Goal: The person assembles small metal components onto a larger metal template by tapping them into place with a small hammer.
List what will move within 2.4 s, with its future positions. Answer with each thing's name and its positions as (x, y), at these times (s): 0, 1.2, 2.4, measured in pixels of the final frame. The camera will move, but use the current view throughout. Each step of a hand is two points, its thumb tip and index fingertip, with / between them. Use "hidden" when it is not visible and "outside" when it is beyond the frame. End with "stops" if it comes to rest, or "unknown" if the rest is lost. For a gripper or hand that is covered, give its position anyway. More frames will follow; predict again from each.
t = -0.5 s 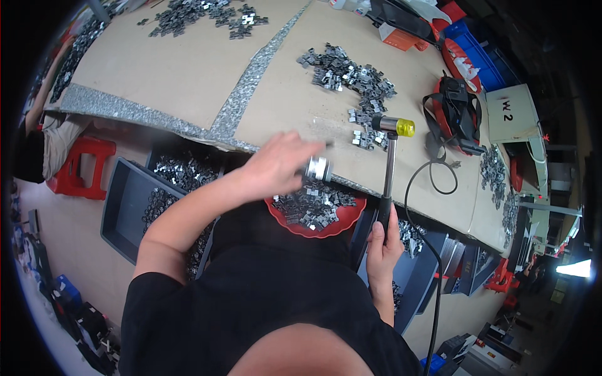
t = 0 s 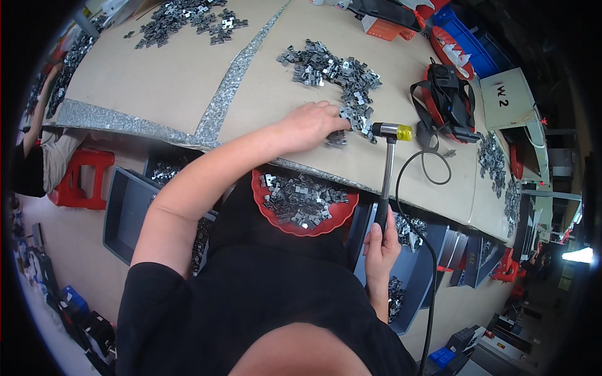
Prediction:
small hammer with yellow tip: (387, 180) (354, 178) (371, 180)
small metal hinge piece: (336, 138) (321, 140) (322, 130)
left hand: (325, 133)/(345, 126) (306, 152)/(320, 110) (308, 129)/(332, 102)
right hand: (377, 227)/(387, 208) (356, 226)/(366, 203) (366, 226)/(376, 206)

